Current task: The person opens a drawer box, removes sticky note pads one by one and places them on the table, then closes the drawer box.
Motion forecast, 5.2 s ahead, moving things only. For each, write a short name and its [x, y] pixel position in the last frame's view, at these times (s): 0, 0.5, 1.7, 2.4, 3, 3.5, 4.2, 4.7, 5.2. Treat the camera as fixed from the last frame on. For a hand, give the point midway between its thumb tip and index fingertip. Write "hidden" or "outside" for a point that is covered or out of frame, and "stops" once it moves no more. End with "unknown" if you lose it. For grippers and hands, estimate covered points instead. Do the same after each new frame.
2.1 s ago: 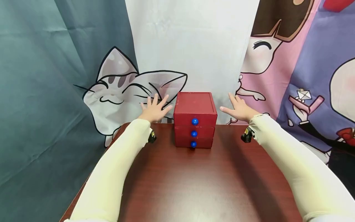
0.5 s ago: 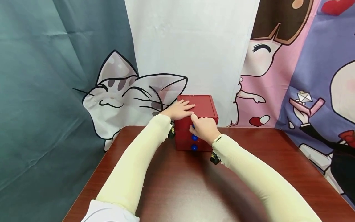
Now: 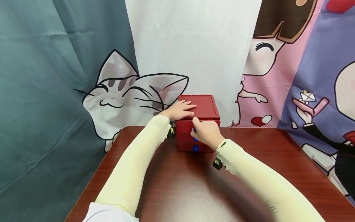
red drawer with blue knob: [197, 128] [198, 133] [199, 141] stops
pale pink sticky note pad: hidden hidden [208, 132] [208, 132] [208, 132] [205, 133] [205, 130] [204, 127] [207, 120]
right hand: [194, 128] [195, 133] [197, 140] [198, 145] [203, 131] [205, 135] [204, 135] [201, 129] [203, 123]

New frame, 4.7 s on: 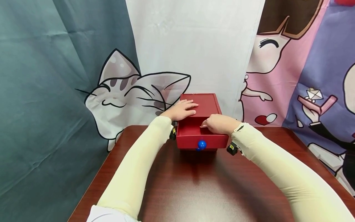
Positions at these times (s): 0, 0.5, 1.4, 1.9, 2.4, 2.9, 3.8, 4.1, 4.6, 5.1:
pale pink sticky note pad: [206, 126] [209, 120] [241, 121] [237, 140] [234, 150] [234, 148] [233, 139] [232, 140] [238, 141] [238, 141]
right hand: [204, 128] [205, 122] [240, 121] [236, 142] [231, 152] [228, 151] [227, 140] [229, 139] [239, 132] [235, 129]

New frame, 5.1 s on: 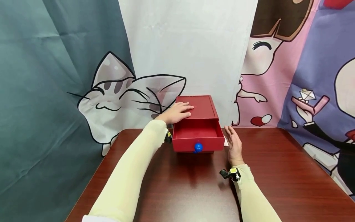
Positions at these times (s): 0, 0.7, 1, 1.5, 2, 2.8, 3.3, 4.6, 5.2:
red drawer with blue knob: [199, 145] [198, 145] [199, 146] [198, 143] [198, 142] [196, 133] [196, 130] stops
right hand: [231, 130] [217, 128] [217, 129] [216, 127] [216, 127] [214, 126] [213, 128] [213, 129] [217, 130]

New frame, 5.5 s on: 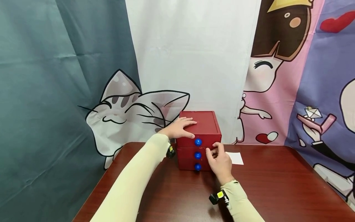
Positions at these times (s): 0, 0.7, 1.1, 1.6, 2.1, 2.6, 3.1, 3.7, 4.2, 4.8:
red drawer with blue knob: [198, 154] [198, 155] [198, 157] [199, 160] [198, 164] [199, 170] [199, 172] stops
pale green sticky note pad: hidden hidden hidden [203, 154] [203, 154] [203, 154] [203, 154] [203, 154] [200, 161] [199, 161]
right hand: [210, 148] [195, 157] [197, 159] [197, 162] [197, 166] [198, 171] [198, 175] [203, 158] [202, 166] [201, 163]

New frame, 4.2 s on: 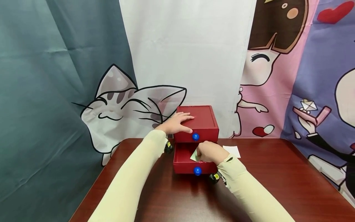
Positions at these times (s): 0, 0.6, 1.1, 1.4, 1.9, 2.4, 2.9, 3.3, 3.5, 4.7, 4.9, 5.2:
pale green sticky note pad: [197, 156] [197, 156] [197, 151] [196, 151] [201, 152] [212, 144] [225, 139] [234, 141] [236, 143] [253, 160] [253, 158] [253, 153]
right hand: [199, 161] [199, 158] [200, 155] [200, 154] [200, 152] [212, 143] [225, 141] [234, 141] [237, 144] [252, 162] [253, 161] [255, 158]

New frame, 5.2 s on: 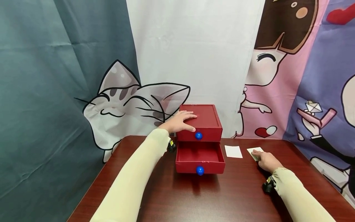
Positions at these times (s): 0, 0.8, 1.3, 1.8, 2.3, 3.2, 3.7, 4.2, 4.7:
red drawer with blue knob: [200, 168] [200, 168] [200, 168] [200, 168] [200, 168] [200, 167] [200, 166] [201, 164] [199, 158]
right hand: [257, 158] [254, 154] [253, 155] [260, 148] [238, 139] [219, 146] [217, 146] [216, 146] [213, 145]

